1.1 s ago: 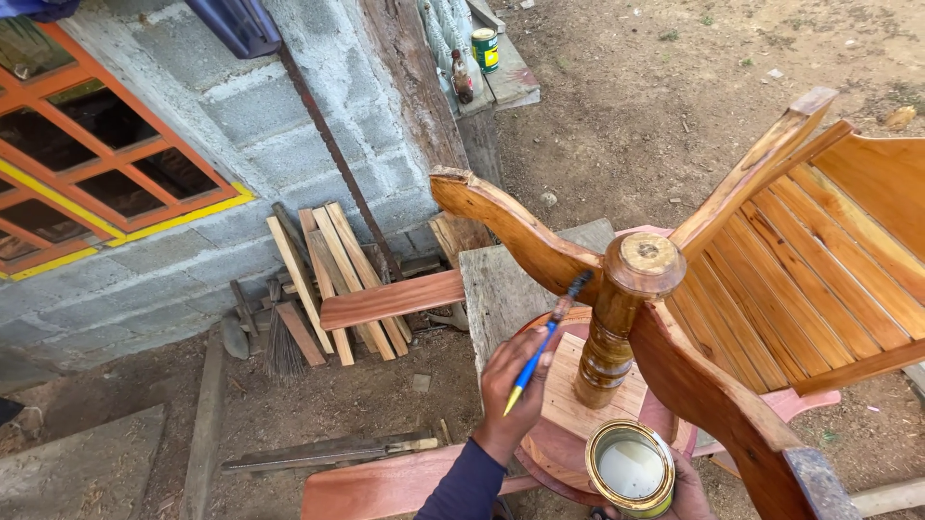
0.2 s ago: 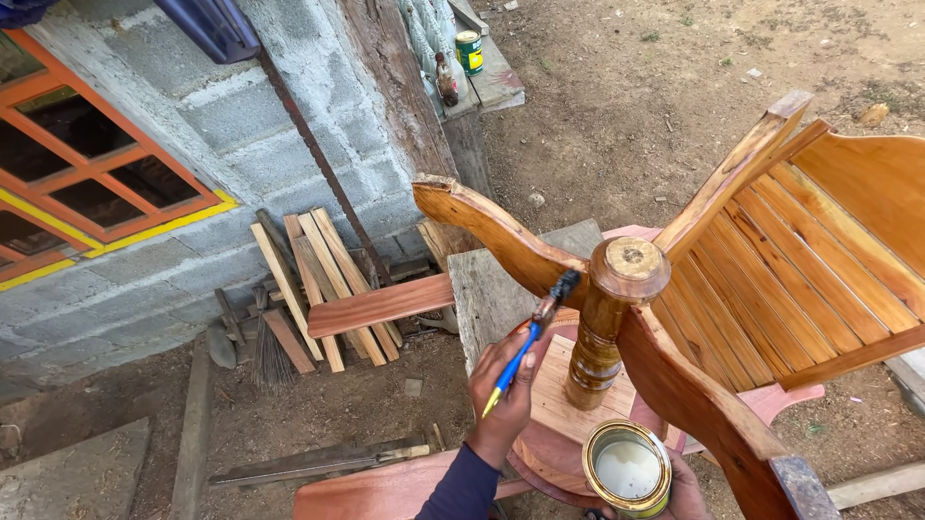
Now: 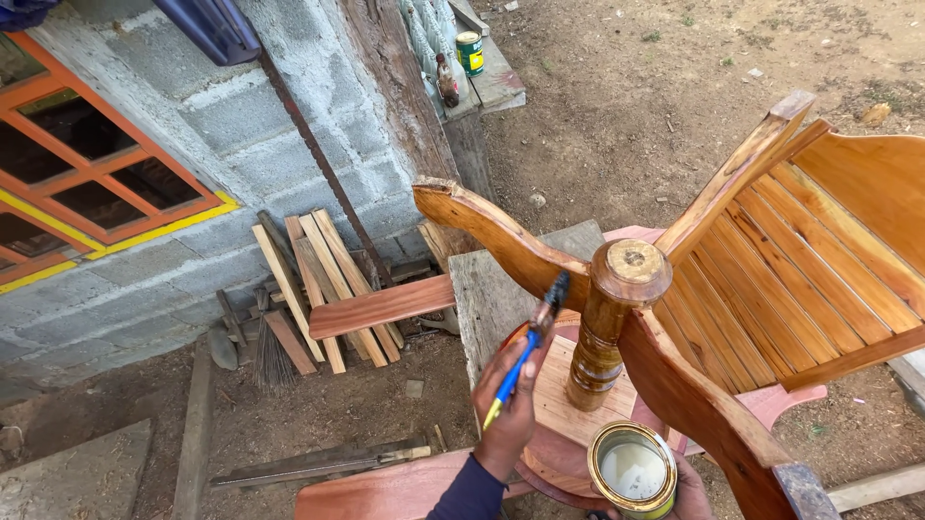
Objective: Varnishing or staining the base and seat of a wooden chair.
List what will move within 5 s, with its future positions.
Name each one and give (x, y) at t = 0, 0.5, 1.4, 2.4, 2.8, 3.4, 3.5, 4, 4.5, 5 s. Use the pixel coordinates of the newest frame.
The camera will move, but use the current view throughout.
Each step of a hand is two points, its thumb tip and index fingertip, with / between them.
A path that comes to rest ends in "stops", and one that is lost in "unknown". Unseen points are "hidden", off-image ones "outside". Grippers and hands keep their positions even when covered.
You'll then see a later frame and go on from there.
blue-handled paintbrush: (529, 345) (538, 357) (534, 358) (618, 434) (607, 388) (582, 376) (591, 379) (560, 381) (508, 329) (525, 347)
open gold-rimmed varnish can: (632, 469) (634, 476) (640, 484) outside outside outside outside outside outside (575, 486)
left hand: (535, 365)/(531, 342) (541, 375)/(534, 349) (540, 378)/(533, 354) (614, 451)/(622, 431) (606, 404)/(611, 380) (581, 392)/(583, 367) (583, 395)/(587, 370) (556, 394)/(558, 369) (509, 352)/(506, 327) (526, 374)/(528, 350)
right hand: (669, 447)/(627, 439) (670, 455)/(630, 446) (678, 462)/(631, 454) outside/(648, 514) outside outside/(634, 513) outside/(628, 508) (683, 514)/(618, 487) (646, 498)/(583, 480) (602, 466)/(549, 456)

